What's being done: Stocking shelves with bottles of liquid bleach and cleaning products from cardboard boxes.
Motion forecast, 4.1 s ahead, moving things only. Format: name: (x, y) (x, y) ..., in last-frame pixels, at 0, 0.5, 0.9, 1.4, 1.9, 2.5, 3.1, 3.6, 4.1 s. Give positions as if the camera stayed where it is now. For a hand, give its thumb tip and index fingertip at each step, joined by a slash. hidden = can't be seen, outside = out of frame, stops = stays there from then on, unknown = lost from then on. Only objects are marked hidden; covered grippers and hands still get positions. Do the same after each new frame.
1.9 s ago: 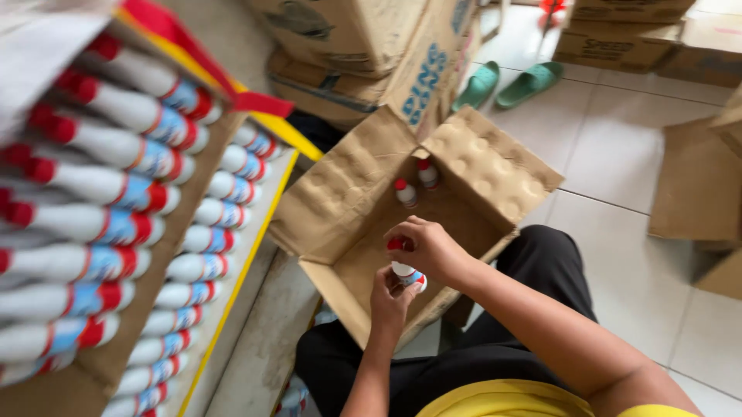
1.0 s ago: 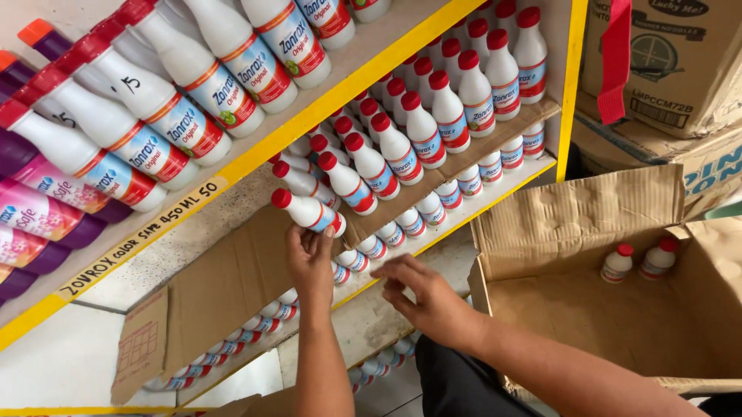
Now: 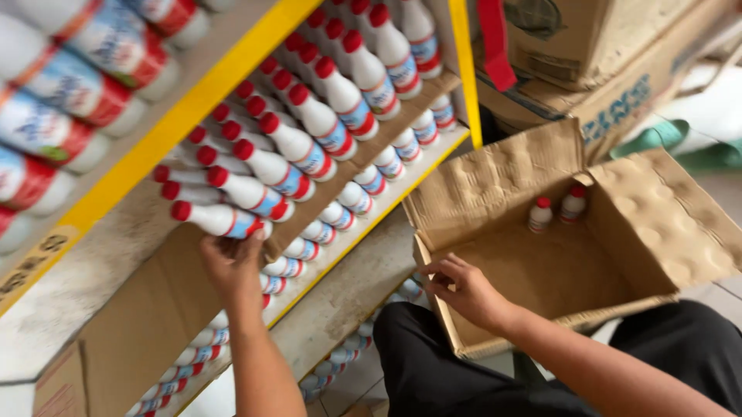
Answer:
small white bleach bottle with red cap: (540, 214) (540, 214) (532, 237) (517, 276) (360, 306) (161, 210) hidden hidden hidden
left hand: (262, 232)/(232, 224) (245, 262)/(199, 256) (444, 328)/(441, 322) (493, 295)/(484, 274) (395, 321)/(376, 314) (194, 218)/(173, 211) (203, 197)/(200, 199) (334, 259)/(328, 254) unknown
right hand: (431, 287)/(423, 272) (527, 241)/(525, 226) (534, 232)/(533, 224) (507, 270)/(502, 256) (357, 309)/(339, 280) (362, 322)/(353, 305) (366, 335)/(360, 325) (481, 263)/(480, 259) (561, 226)/(555, 204)

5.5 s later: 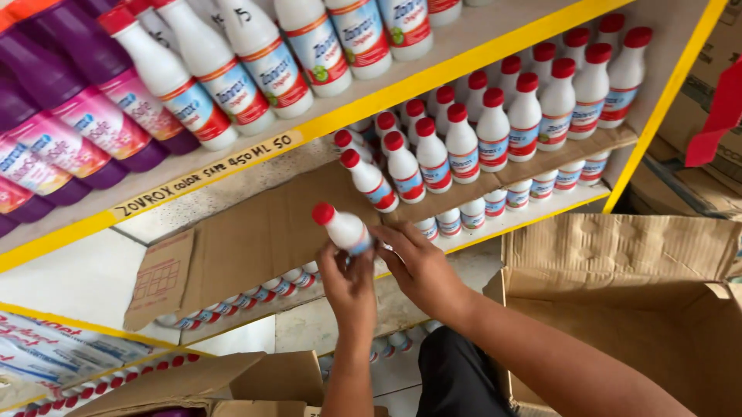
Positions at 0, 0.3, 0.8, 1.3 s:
small white bleach bottle with red cap: (344, 231) (330, 164) (344, 151) (341, 146)
left hand: (371, 251)/(347, 234) (348, 181)/(334, 171) (359, 169)/(339, 148) (353, 172)/(329, 148)
right hand: (383, 257)/(376, 229) (372, 230)/(363, 195) (370, 225)/(362, 189) (380, 227)/(368, 195)

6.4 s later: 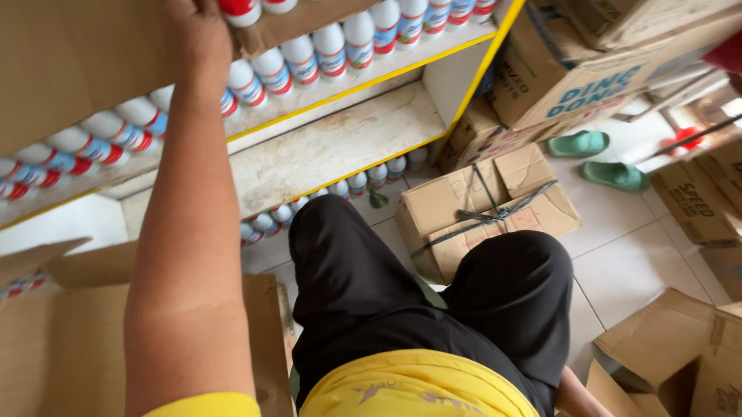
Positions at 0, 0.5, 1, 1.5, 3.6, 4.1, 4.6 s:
left hand: outside outside outside outside outside outside (311, 287)/(307, 263)

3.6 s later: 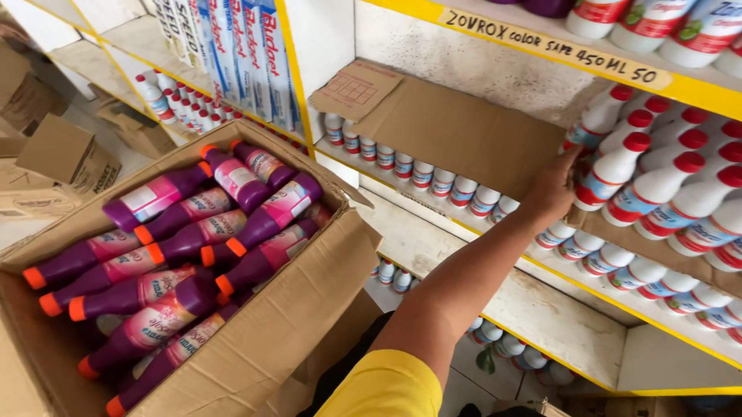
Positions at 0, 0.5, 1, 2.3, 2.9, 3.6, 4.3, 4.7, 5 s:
purple bleach bottle with orange cap: (276, 212) (276, 212) (276, 212) (276, 212) (280, 218) (279, 181) (448, 149) (498, 147) (517, 152)
left hand: (570, 169)/(580, 142) (568, 172)/(576, 139) (431, 382)/(448, 366) (240, 267)/(244, 227) (247, 261)/(246, 223) (274, 174)/(269, 146) (445, 168)/(448, 129) (491, 180)/(485, 146) (508, 175)/(505, 145)

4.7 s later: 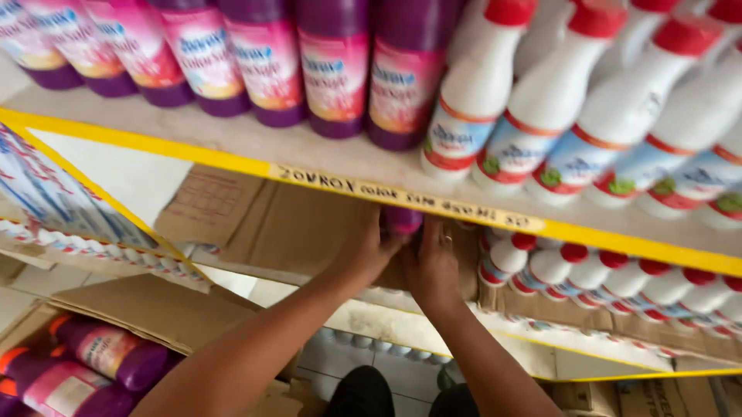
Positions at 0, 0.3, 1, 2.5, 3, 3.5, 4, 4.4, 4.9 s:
purple bleach bottle with orange cap: (402, 219) (424, 216) hidden (337, 304) stops
purple bleach bottle with orange cap: (64, 388) hidden hidden outside (73, 392) (86, 383) (298, 254) (400, 203) (426, 191)
left hand: (408, 242)/(392, 204) (425, 220)/(413, 188) (441, 190)/(432, 174) (106, 353)/(103, 343) (126, 352)/(65, 363) (169, 366)/(157, 319) (349, 269)/(318, 227) (412, 222)/(399, 188) (440, 206)/(425, 173)
right hand: (403, 251)/(428, 214) (421, 243)/(446, 216) (423, 250)/(438, 219) (203, 393)/(195, 383) (163, 412)/(158, 371) (189, 385)/(188, 336) (344, 284)/(357, 253) (398, 271)/(409, 233) (403, 273)/(417, 238)

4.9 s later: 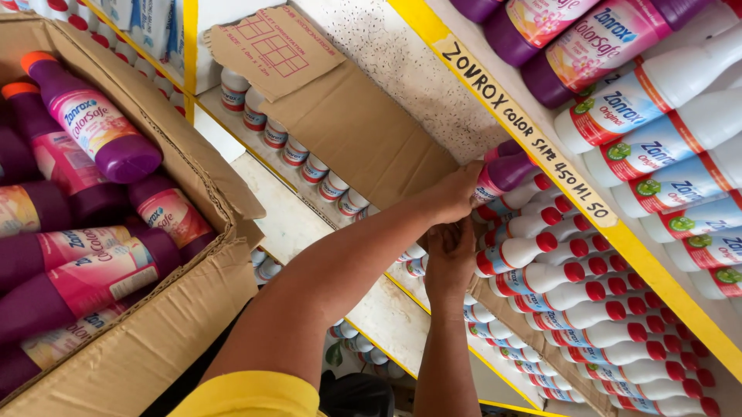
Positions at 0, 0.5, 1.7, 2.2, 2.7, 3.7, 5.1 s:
small white bleach bottle with red cap: hidden hidden (506, 195) (506, 195) (498, 198) (471, 205) outside
purple bleach bottle with orange cap: (501, 176) (487, 176) (483, 179) (480, 172) (477, 178) stops
left hand: (481, 198)/(485, 165) (457, 195)/(470, 167) (462, 194)/(468, 164) (464, 195)/(468, 165) (489, 214)/(486, 181) (477, 220)/(467, 190) outside
right hand: (434, 230)/(459, 210) (443, 231)/(462, 206) (474, 230)/(473, 210) (519, 191)/(533, 170) (502, 193)/(509, 180) (511, 201)/(508, 179) outside

